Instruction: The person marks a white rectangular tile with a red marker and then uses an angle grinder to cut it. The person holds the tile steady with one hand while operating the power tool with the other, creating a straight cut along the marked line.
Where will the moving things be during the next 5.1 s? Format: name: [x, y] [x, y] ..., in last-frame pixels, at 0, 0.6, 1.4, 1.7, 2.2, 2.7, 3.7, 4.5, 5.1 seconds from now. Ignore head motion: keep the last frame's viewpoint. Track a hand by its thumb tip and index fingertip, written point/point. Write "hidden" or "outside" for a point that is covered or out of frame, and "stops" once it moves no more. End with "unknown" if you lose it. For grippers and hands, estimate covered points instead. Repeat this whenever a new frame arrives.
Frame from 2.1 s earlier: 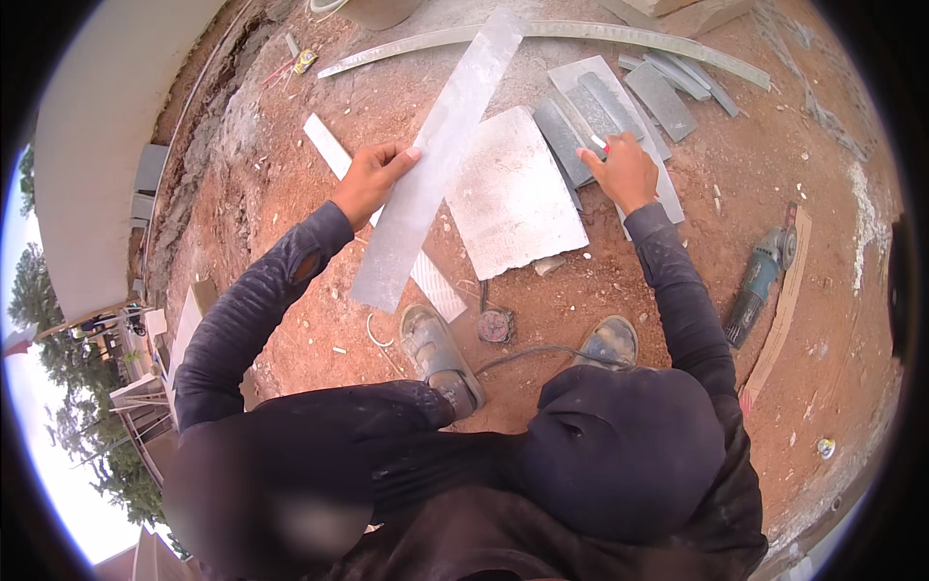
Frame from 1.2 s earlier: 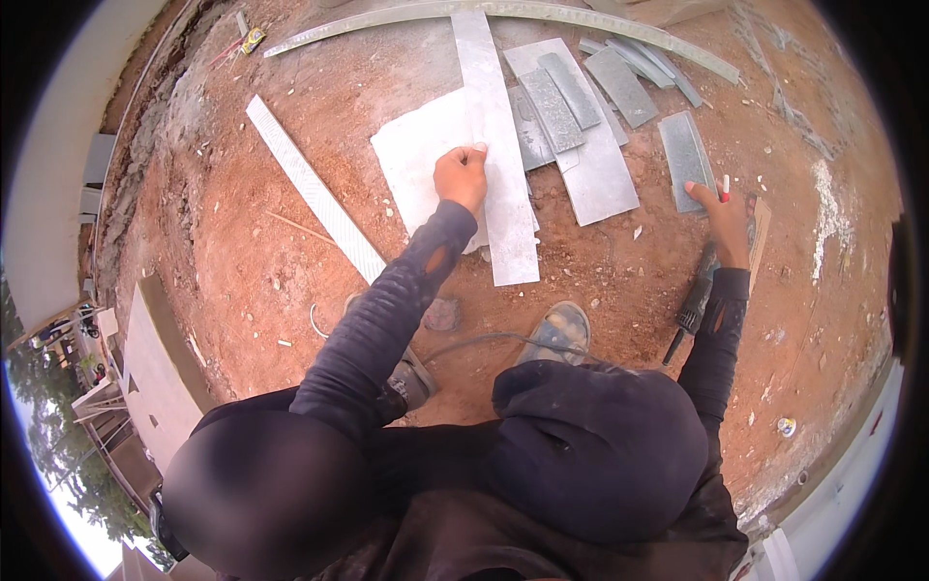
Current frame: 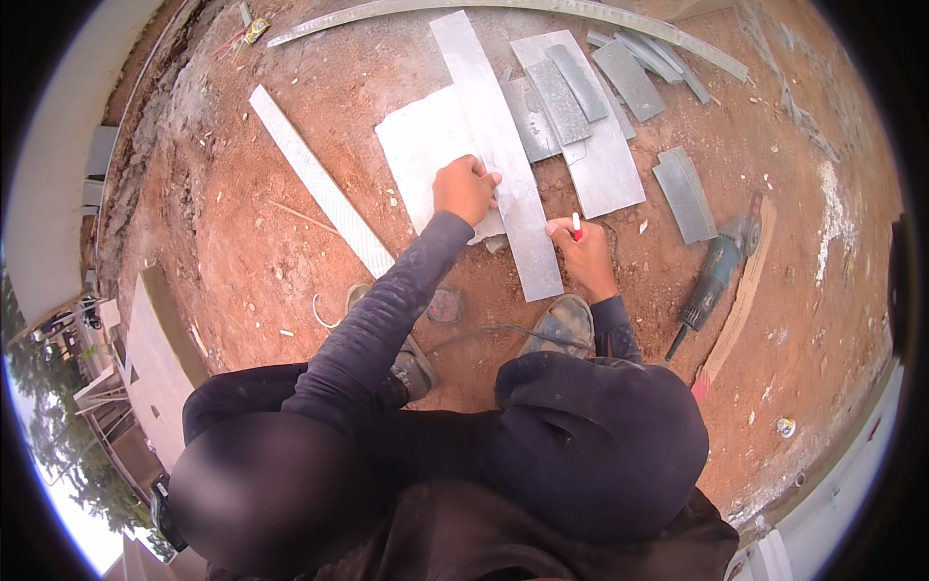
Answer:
long light grey tile strip: [502, 151] [522, 160] [523, 153] [523, 150] [519, 150] [507, 156] [503, 153] stops
red marker with white cap: [576, 229] [591, 220] [589, 218] [608, 217] [565, 183] [558, 201] [554, 186] [540, 213] [381, 289]
left hand: [497, 178]/[486, 185] [511, 167]/[501, 174] [506, 159]/[498, 166] [501, 161]/[491, 167] [504, 161]/[499, 164] [491, 180]/[489, 182] [489, 177]/[486, 177] [438, 122]/[431, 129] [256, 171]/[253, 174]
right hand: [550, 228]/[549, 229] [570, 214]/[571, 216] [563, 210]/[562, 208] [583, 205]/[584, 199] [553, 184]/[550, 171] [542, 200]/[541, 188] [539, 185]/[540, 175] [558, 164]/[537, 163] [406, 272]/[406, 254]

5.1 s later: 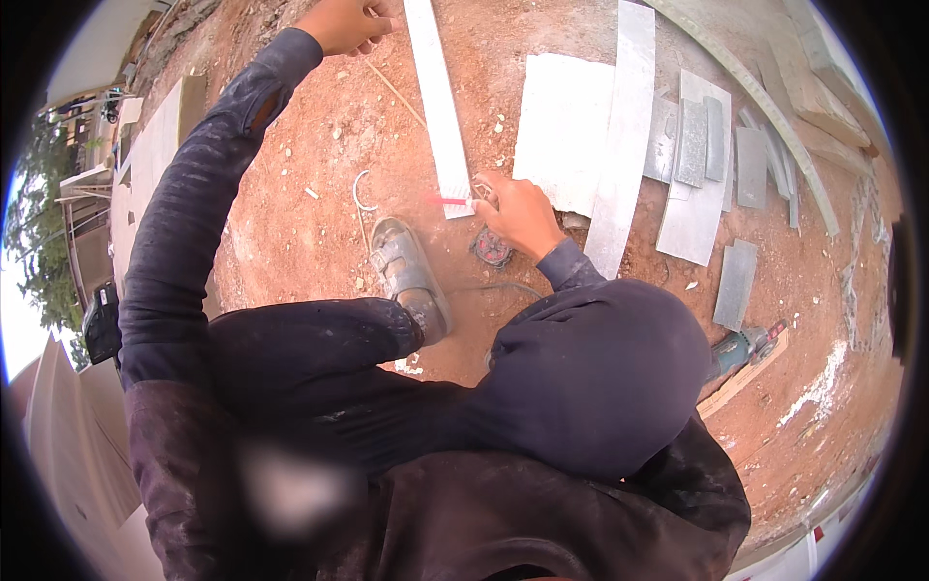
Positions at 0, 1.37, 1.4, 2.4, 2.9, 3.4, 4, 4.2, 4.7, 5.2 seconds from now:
red marker with white cap: [454, 202] hidden hidden [452, 221] stops
teal angle grinder: [734, 353] [847, 262] [854, 246] [788, 161] [732, 184] [772, 215] [755, 235] [755, 239] [745, 247] [748, 248]
left hand: [389, 22]/[379, 25] [501, 289]/[500, 281] [495, 286]/[495, 280] [717, 228]/[707, 186] [721, 206]/[692, 201] [680, 289]/[694, 226] [676, 293]/[678, 241] [675, 290]/[679, 237] [671, 294]/[677, 244] [678, 303]/[679, 259]
right hand: [480, 198]/[486, 182] [827, 266]/[821, 236] [842, 245]/[835, 213] [731, 177]/[737, 149] [662, 217]/[684, 195] [787, 274]/[752, 206] [789, 274]/[747, 206] [788, 278]/[745, 208] [781, 282]/[733, 219] [788, 285]/[737, 222]

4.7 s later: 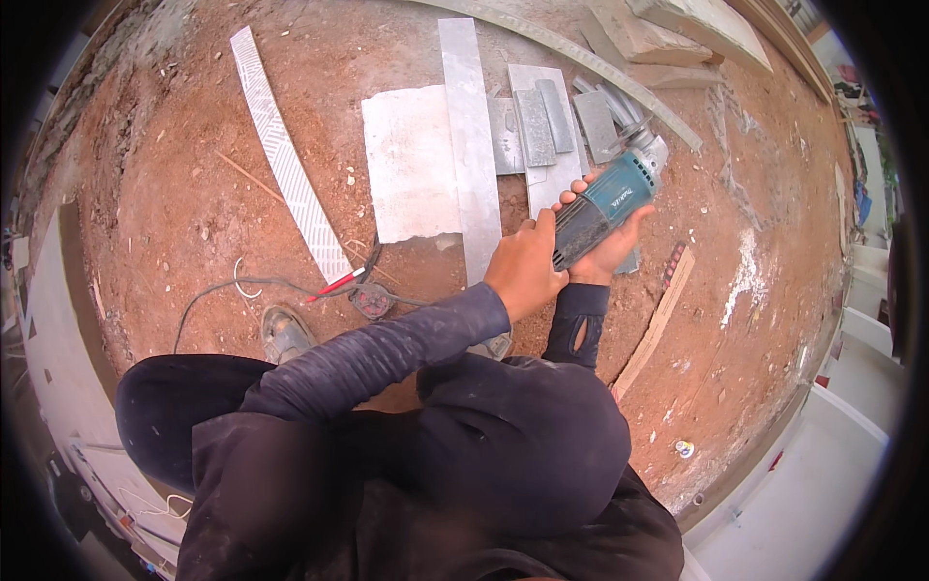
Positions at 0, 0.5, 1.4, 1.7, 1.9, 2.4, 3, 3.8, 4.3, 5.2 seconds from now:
teal angle grinder: [611, 198] [617, 197] [510, 53] [444, 37] [446, 35] [434, 33] [436, 32] [438, 33] [440, 33] [441, 42]
left hand: [560, 269]/[547, 223] [570, 274]/[554, 236] [454, 176]/[437, 129] [456, 185]/[447, 138] stops
right hand: [659, 212]/[592, 179] [667, 210]/[596, 180] [478, 97]/[507, 86] [427, 87]/[466, 73] [424, 75]/[463, 64] [411, 73]/[452, 62] [413, 72]/[446, 64] [416, 71]/[447, 66] [419, 75]/[451, 71] [419, 84]/[453, 76]

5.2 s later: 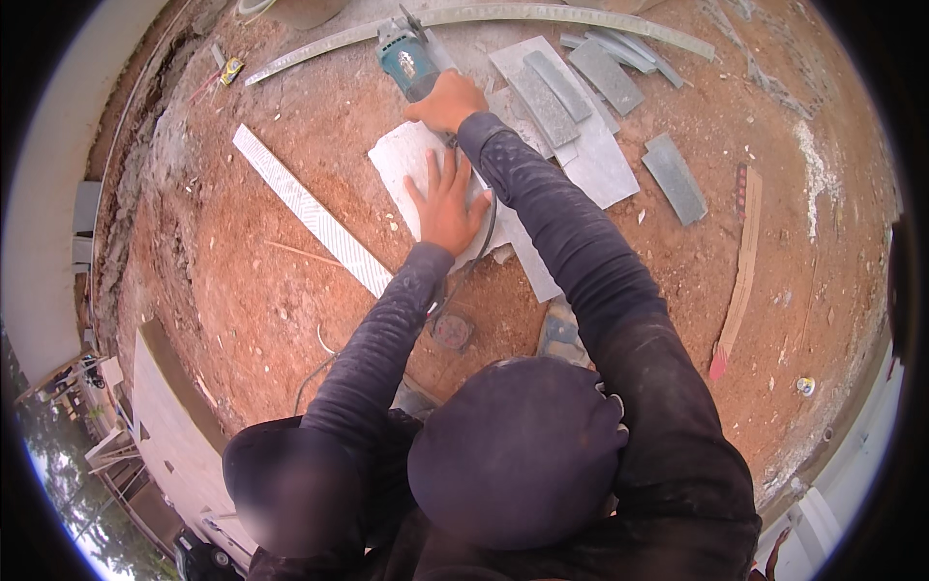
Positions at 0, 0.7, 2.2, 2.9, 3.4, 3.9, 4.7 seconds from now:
teal angle grinder: [409, 67] [414, 75] [423, 86] [427, 93] [426, 93] [428, 98] [429, 102]
left hand: [486, 197]/[463, 158] [487, 197]/[466, 161] [487, 195]/[468, 169] [483, 196]/[468, 189] [478, 198]/[466, 180] [472, 204]/[462, 180] [470, 207]/[460, 180]
right hand: [411, 115]/[441, 91] [416, 125]/[449, 100] [430, 141]/[463, 117] [434, 149]/[467, 123] [431, 149]/[463, 123] [433, 157]/[463, 131] [434, 162]/[463, 137]

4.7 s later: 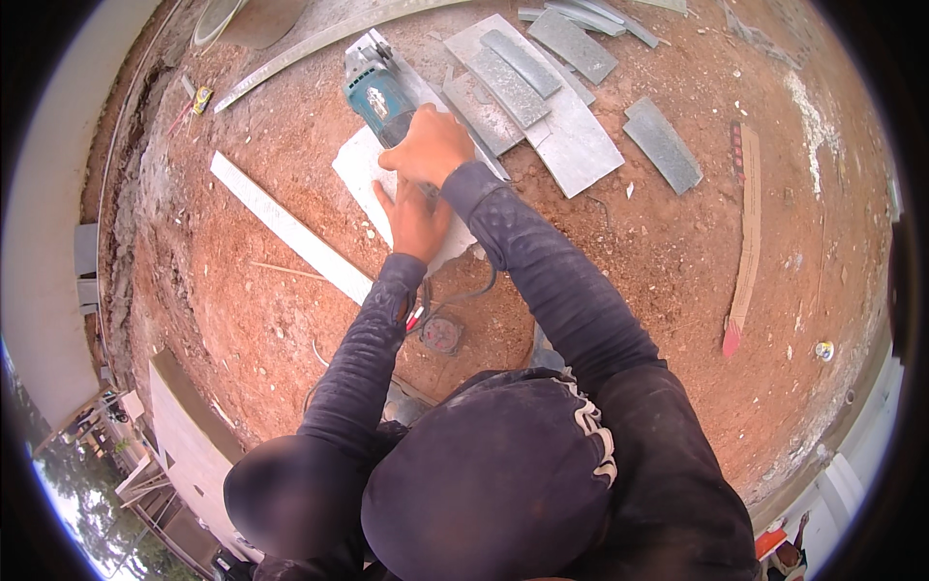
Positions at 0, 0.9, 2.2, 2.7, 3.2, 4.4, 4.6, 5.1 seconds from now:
teal angle grinder: [380, 102] [392, 115] [410, 140] [414, 144] [396, 119] [354, 66] [351, 60] [347, 57]
right hand: [394, 163]/[424, 131] [401, 176]/[439, 144] [418, 197]/[457, 167] [428, 201]/[465, 172] [411, 179]/[445, 151] [371, 117]/[396, 90] [358, 108]/[391, 83] [352, 103]/[386, 81]

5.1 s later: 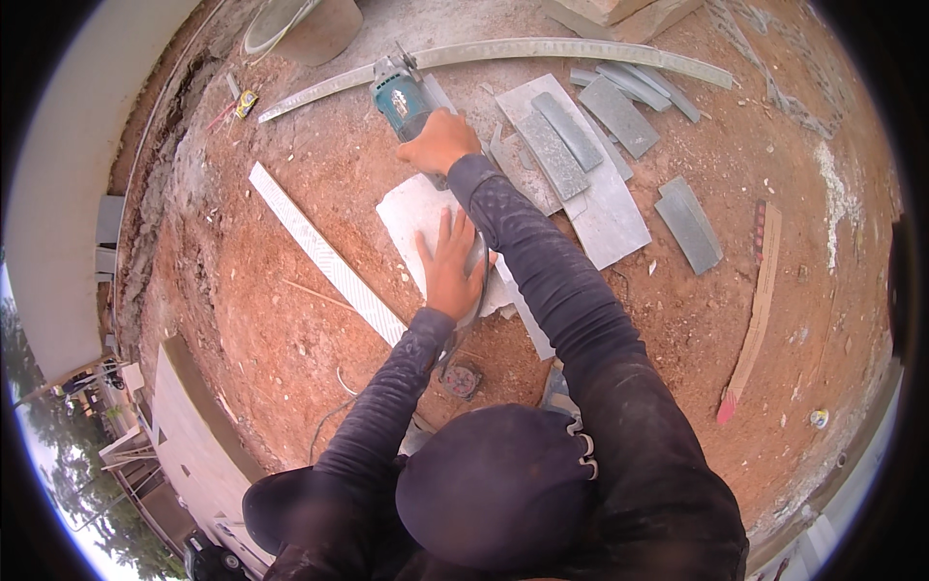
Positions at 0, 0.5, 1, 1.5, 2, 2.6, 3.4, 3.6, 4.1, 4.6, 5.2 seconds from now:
teal angle grinder: [402, 102] [405, 104] [404, 108] [406, 111] [407, 116] [408, 116] [409, 117] [408, 119] [409, 122] [411, 125] [412, 129]
right hand: [403, 151]/[437, 130] [403, 154]/[436, 138] [408, 162]/[436, 140] [411, 165]/[440, 143] [414, 169]/[441, 148] [414, 171]/[441, 150] [417, 172]/[443, 151] [417, 175]/[443, 153] [416, 178]/[444, 155] [417, 182]/[444, 160] [421, 186]/[448, 164]

